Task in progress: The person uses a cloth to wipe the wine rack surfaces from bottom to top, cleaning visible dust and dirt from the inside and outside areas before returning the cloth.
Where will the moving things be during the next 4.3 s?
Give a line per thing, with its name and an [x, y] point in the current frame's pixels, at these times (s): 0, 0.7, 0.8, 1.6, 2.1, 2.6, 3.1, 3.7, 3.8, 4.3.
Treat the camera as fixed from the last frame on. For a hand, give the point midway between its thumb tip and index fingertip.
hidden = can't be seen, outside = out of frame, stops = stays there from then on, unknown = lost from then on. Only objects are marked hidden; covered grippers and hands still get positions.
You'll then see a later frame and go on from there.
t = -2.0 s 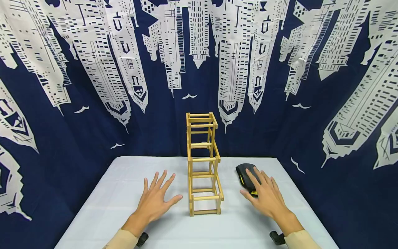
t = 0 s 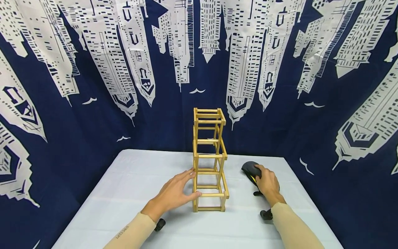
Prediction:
gray and yellow cleaning cloth: [253, 173] [251, 174] [250, 174] [221, 200] [204, 217] [204, 223] [201, 221] [213, 219] [218, 219] [222, 218]
right hand: [261, 171] [260, 172] [258, 173] [229, 199] [209, 217] [204, 224] [202, 221] [217, 217] [223, 218] [225, 215]

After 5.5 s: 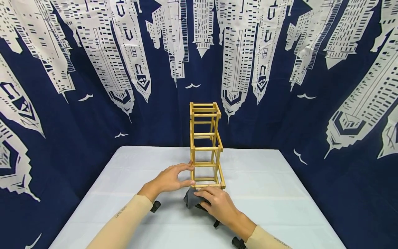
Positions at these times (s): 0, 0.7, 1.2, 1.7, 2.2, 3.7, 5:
gray and yellow cleaning cloth: [197, 200] [200, 197] [211, 198] [224, 194] [223, 205] [222, 187] [222, 189]
right hand: [201, 199] [203, 196] [216, 196] [230, 194] [227, 202] [227, 185] [225, 188]

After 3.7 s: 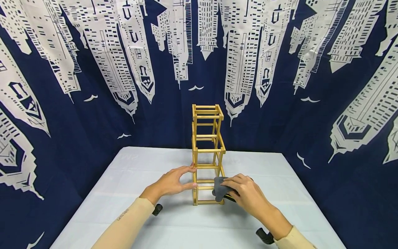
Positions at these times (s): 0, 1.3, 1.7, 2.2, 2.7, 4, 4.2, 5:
gray and yellow cleaning cloth: [225, 190] [225, 191] [227, 185] [224, 174] [227, 183] [200, 177] [201, 176] [203, 172]
right hand: [229, 188] [228, 190] [231, 181] [228, 171] [230, 180] [204, 173] [203, 171] [206, 169]

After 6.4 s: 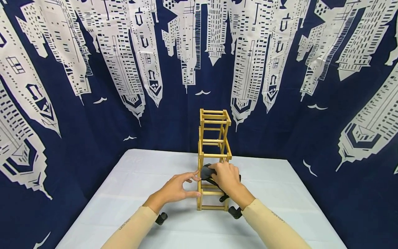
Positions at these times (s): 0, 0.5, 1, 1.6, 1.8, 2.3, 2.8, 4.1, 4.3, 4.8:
gray and yellow cleaning cloth: [211, 173] [213, 173] [228, 166] [228, 165] [229, 165] [229, 170] [234, 150] [222, 155] [228, 149] [226, 143]
right hand: [214, 171] [216, 170] [232, 166] [232, 166] [233, 166] [234, 168] [238, 150] [226, 154] [232, 147] [230, 139]

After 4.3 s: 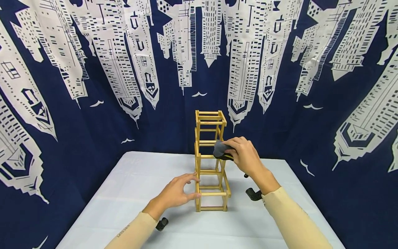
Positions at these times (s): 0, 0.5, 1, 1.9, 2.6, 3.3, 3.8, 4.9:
gray and yellow cleaning cloth: [224, 150] [223, 144] [224, 152] [199, 149] [199, 152] [214, 144] [233, 139] [223, 144]
left hand: [205, 188] [204, 191] [206, 191] [205, 195] [205, 193] [206, 197] [205, 203] [204, 202]
right hand: [228, 148] [226, 140] [228, 147] [202, 145] [201, 149] [219, 141] [238, 138] [228, 142]

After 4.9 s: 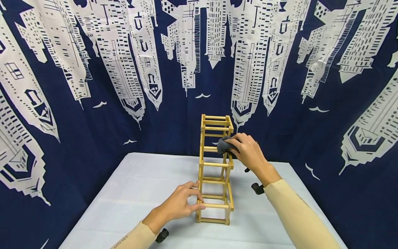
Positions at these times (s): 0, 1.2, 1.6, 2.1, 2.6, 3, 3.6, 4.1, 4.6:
gray and yellow cleaning cloth: [227, 147] [207, 148] [208, 140] [213, 148] [209, 148] [211, 150] [231, 131] [217, 126] [205, 123]
right hand: [232, 145] [211, 144] [212, 136] [216, 143] [210, 144] [213, 146] [235, 127] [222, 124] [208, 117]

